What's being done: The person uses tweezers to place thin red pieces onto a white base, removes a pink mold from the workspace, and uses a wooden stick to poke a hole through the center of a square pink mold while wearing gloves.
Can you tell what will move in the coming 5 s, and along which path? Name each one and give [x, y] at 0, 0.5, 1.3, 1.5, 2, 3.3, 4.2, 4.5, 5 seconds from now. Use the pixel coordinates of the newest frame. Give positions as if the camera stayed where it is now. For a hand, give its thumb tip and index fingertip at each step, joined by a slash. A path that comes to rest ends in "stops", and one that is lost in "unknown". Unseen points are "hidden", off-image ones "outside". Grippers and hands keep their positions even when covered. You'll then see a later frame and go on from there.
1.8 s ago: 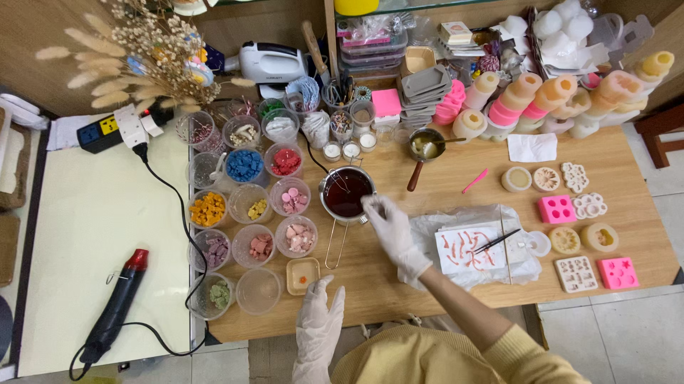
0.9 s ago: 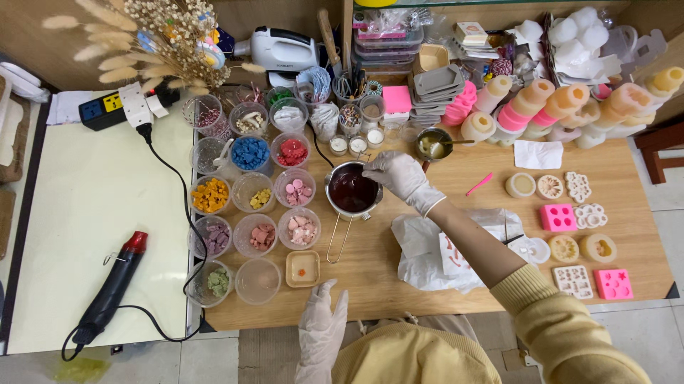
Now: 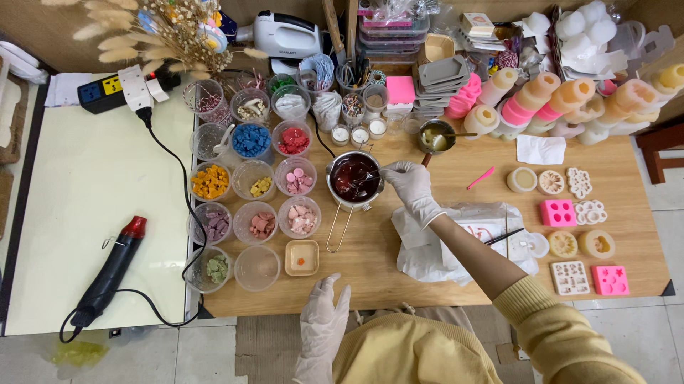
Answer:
small metal whisk: [371, 175] [365, 173] [370, 187] [370, 187] [370, 187] hidden [346, 173] [343, 179] [351, 165]
black tweezers: [506, 236] [506, 236] [506, 236] [506, 236] [505, 244] [507, 228] [474, 228] [472, 228] [465, 233]
left hand: [347, 289]/[334, 275] [348, 290]/[335, 275] [364, 281]/[360, 272] [369, 281]/[367, 271] [386, 286]/[383, 277] [374, 167]/[377, 164] [345, 167]/[339, 167] [340, 168]/[336, 169] [343, 168]/[344, 166]
right hand: [383, 171]/[383, 171] [378, 180]/[380, 179] [459, 221]/[459, 217] [526, 241]/[519, 221] [511, 248]/[511, 237] [514, 243]/[519, 233] [483, 241]/[485, 231] [484, 243]/[486, 230] [477, 246]/[477, 234]

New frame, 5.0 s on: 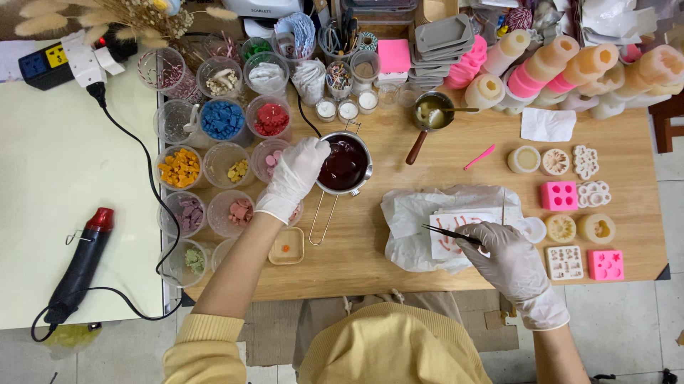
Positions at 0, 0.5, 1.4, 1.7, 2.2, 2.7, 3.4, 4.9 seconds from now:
small metal whisk: [332, 145] [321, 148] [316, 149] [317, 156] [319, 150] [316, 142] [314, 142] [312, 138]
black tweezers: [451, 234] [445, 239] [433, 228] [413, 196] [359, 156] [360, 156] [352, 146] [330, 143]
left hand: [322, 153]/[322, 151] [324, 146]/[320, 145] [314, 149]/[309, 150] [313, 149]/[308, 149] [311, 144]/[304, 147] [309, 139]/[304, 142] [308, 137]/[304, 138] [309, 134]/[304, 135]
right hand: [464, 246]/[465, 232] [457, 248]/[461, 238] [449, 237]/[449, 227] [433, 204]/[437, 195] [377, 162]/[382, 156] [386, 166]/[390, 159] [362, 149]/[362, 142] [350, 146]/[354, 144]

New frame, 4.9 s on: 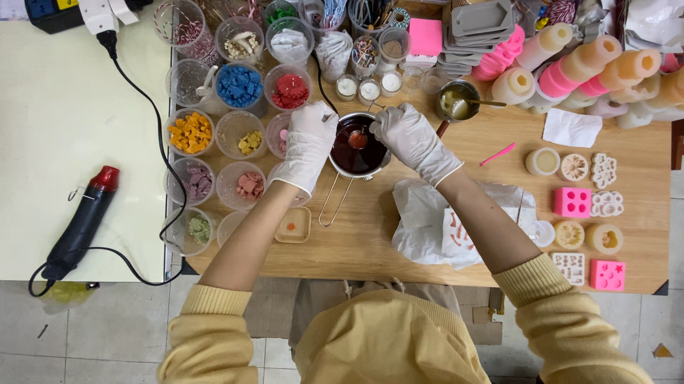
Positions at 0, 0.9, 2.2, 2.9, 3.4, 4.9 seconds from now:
small metal whisk: [337, 119] [355, 138] [344, 130] [345, 124] [347, 131] [346, 140]
black tweezers: [369, 129] [393, 131] [397, 137] [399, 142] [396, 142] [395, 137]
left hand: [337, 116]/[331, 116] [350, 142]/[349, 142] [345, 131]/[338, 132] [343, 125]/[340, 124] [340, 127]/[335, 129] [342, 164]/[331, 148]
right hand: [379, 134]/[383, 132] [401, 131]/[409, 130] [404, 139]/[411, 138] stops

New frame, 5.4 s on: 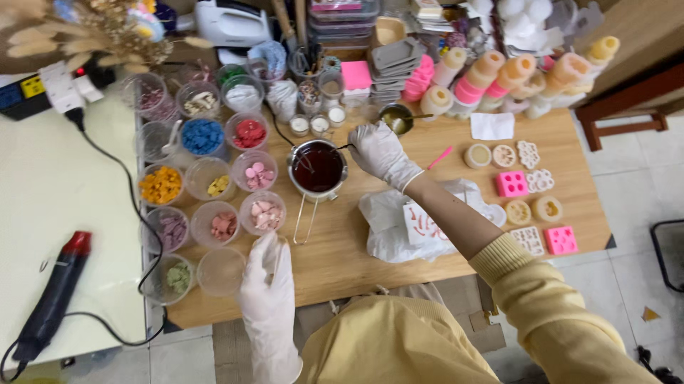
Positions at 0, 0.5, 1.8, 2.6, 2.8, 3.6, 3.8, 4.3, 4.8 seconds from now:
black tweezers: [344, 147] [495, 193] [463, 227] [430, 220] [432, 222] [433, 222] [437, 222] [444, 221] [429, 218]
left hand: [285, 252]/[270, 235] [358, 284]/[361, 272] [403, 229]/[397, 220] [402, 221]/[399, 213] [401, 221]/[398, 215] [401, 219]/[401, 216] [401, 218]/[401, 215] [401, 218]/[395, 209] [395, 222]/[386, 209]
right hand: [350, 145]/[358, 145] [499, 196]/[500, 194] [464, 233]/[469, 229] [433, 228]/[438, 223] [435, 226]/[441, 225] [435, 227]/[441, 224] [441, 226]/[443, 223] [448, 224]/[452, 223] [432, 226]/[437, 220]

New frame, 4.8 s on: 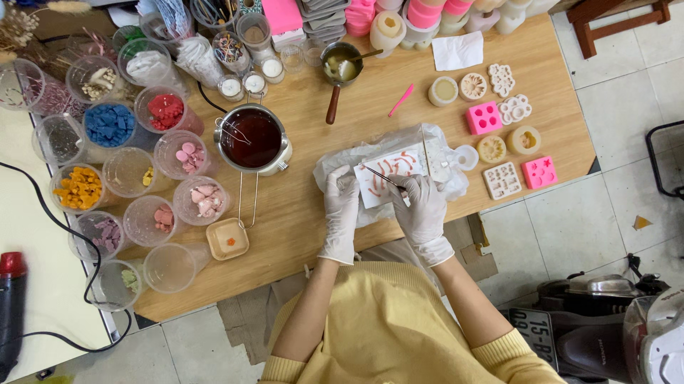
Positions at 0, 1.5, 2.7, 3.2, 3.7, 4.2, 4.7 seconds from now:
black tweezers: [386, 178] [399, 200] [408, 199] [407, 197] [400, 206] [412, 200] [402, 201]
left hand: [358, 181]/[347, 168] [369, 196]/[365, 187] [373, 195]/[367, 187] [377, 196]/[367, 185] [363, 194]/[363, 189] [369, 198]/[366, 190] [370, 199]/[365, 191]
right hand: [390, 187]/[394, 180] [404, 207]/[408, 200] [413, 208]/[417, 202] [413, 205]/[417, 202] [404, 211]/[406, 210] [414, 209]/[422, 203] [403, 206]/[414, 205]

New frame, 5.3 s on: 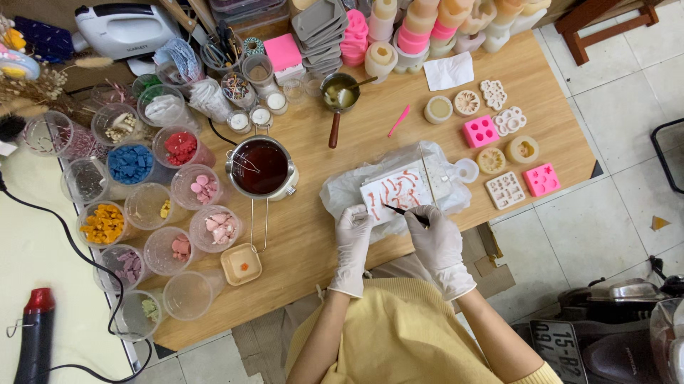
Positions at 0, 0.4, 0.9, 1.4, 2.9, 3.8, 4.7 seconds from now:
black tweezers: [404, 212] [400, 207] [395, 204] [402, 204] [397, 194] stops
left hand: [372, 215]/[367, 209] [377, 201]/[366, 204] [377, 199]/[366, 204] [376, 199]/[364, 201] [374, 195]/[369, 186] [383, 197]/[372, 192] [376, 197]/[374, 183]
right hand: [408, 215]/[413, 215] [403, 212]/[411, 211] [398, 209]/[408, 207] [406, 205]/[412, 207] [399, 200]/[404, 197] [400, 200]/[404, 200] [393, 204]/[402, 197]

